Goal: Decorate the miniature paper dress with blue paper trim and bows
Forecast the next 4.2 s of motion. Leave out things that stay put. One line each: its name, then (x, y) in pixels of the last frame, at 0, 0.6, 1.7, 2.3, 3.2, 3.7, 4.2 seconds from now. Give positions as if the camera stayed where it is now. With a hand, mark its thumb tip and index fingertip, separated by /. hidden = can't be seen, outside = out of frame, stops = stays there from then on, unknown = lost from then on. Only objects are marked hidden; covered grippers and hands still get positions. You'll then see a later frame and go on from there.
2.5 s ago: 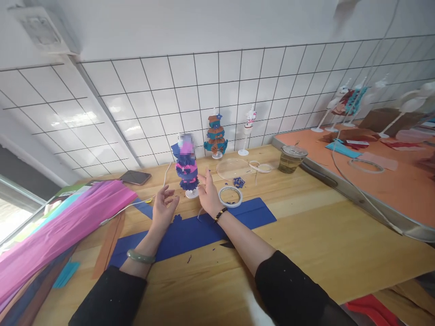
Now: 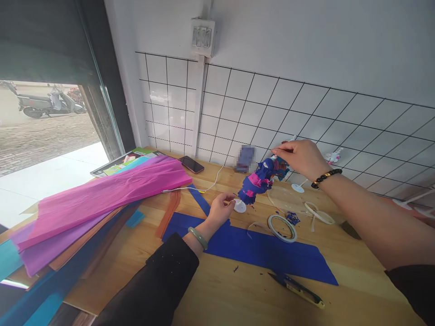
blue and pink paper dress on miniature mannequin: (258, 182) (268, 180) (259, 172) (255, 174) stops
left hand: (234, 202)/(235, 199) (233, 202)/(235, 199) (227, 199)/(229, 195) (228, 199)/(230, 196) (227, 199)/(229, 196) (228, 196)/(228, 196) (227, 192)/(230, 202)
right hand: (275, 150)/(275, 154) (282, 149)/(277, 150) (273, 143)/(269, 148) (269, 145)/(267, 148) (270, 143)/(268, 148) (293, 185)/(290, 180) (287, 230)/(286, 243)

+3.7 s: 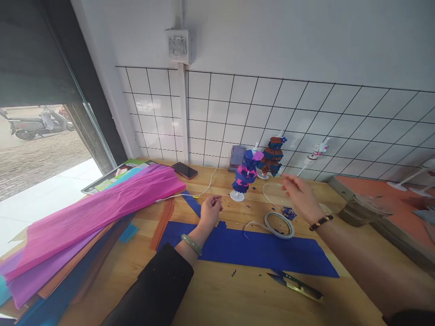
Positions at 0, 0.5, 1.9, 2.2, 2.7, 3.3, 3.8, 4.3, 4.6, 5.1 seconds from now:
left hand: (221, 199)/(222, 198) (219, 194)/(224, 205) (226, 223)/(226, 216) (229, 218)/(226, 215) stops
right hand: (282, 181)/(280, 176) (280, 227)/(282, 241) (272, 240)/(280, 256) stops

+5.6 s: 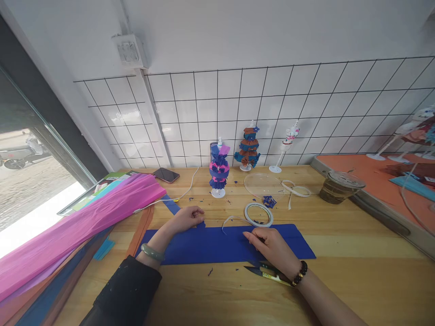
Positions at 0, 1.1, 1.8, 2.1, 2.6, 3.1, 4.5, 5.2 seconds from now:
blue and pink paper dress on miniature mannequin: (219, 169) (219, 169) (220, 168) (216, 168) (212, 167) (208, 168) (211, 167) (242, 185)
left hand: (206, 218)/(204, 215) (204, 216)/(203, 213) (228, 137)/(220, 139) (222, 137)/(217, 138) (213, 134)/(211, 131) (208, 134)/(208, 129) (216, 135)/(215, 130) (258, 141)/(256, 139)
right hand: (246, 233)/(255, 249) (245, 233)/(255, 249) (262, 222)/(263, 233) (267, 217)/(263, 210) (287, 208)/(288, 197) (287, 206)/(287, 197) (276, 210)/(275, 201) (276, 216)/(273, 198)

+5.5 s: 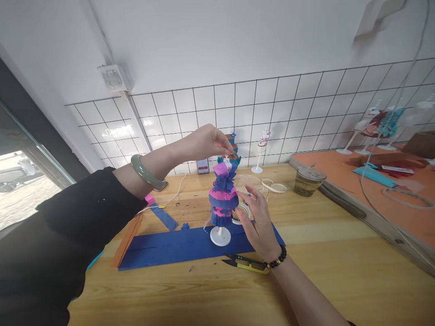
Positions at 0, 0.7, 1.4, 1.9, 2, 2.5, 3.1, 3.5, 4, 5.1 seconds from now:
blue and pink paper dress on miniature mannequin: (223, 197) (222, 200) (222, 205) (223, 207) (221, 208) (223, 206) (221, 203) (215, 190) (190, 176) (196, 173)
left hand: (230, 155)/(233, 154) (236, 159)/(239, 159) (236, 162)/(238, 162) (235, 163)/(239, 164) (236, 164)/(240, 164) (235, 163)/(238, 163) (228, 162)/(230, 161) (215, 149)/(217, 147) (191, 142)/(190, 142) (194, 146)/(191, 146)
right hand: (240, 210)/(237, 194) (233, 213)/(228, 200) (232, 214)/(227, 202) (231, 215)/(225, 202) (230, 216)/(223, 203) (229, 216)/(219, 203) (234, 214)/(230, 200) (236, 214)/(229, 202) (234, 217)/(228, 205) (228, 221)/(222, 211)

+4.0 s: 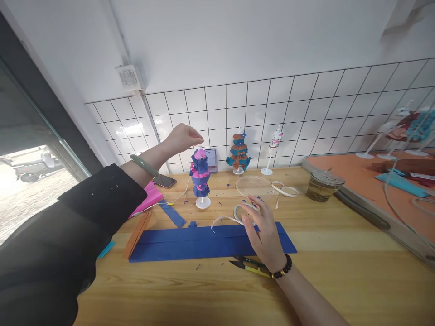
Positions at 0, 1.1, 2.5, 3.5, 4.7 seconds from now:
left hand: (204, 142)/(203, 142) (206, 145)/(202, 145) (205, 141)/(203, 143) (202, 142)/(199, 144) (193, 219)/(195, 221)
right hand: (246, 218)/(240, 206) (240, 222)/(233, 212) (239, 221)/(232, 212) (239, 220)/(233, 212) (240, 224)/(238, 219)

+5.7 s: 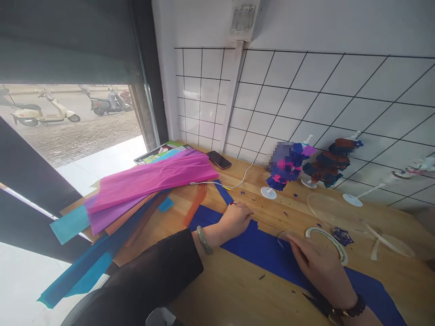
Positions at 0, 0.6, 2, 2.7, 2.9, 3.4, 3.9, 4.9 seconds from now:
small blue paper piece: (254, 224) hidden hidden (258, 223) (271, 227) (282, 237) (280, 237) (278, 238)
left hand: (250, 217)/(254, 217) (256, 224)/(253, 220) (254, 225)/(252, 223) (255, 221)/(262, 212) (266, 225)/(272, 212) (280, 242)/(281, 218) (280, 240)/(279, 219) (280, 246)/(281, 224)
right hand: (291, 245)/(284, 235) (283, 250)/(274, 242) (279, 250)/(270, 244) (282, 250)/(272, 243) (282, 246)/(277, 233) (287, 241)/(281, 246) (285, 241)/(278, 244) (282, 241)/(277, 243)

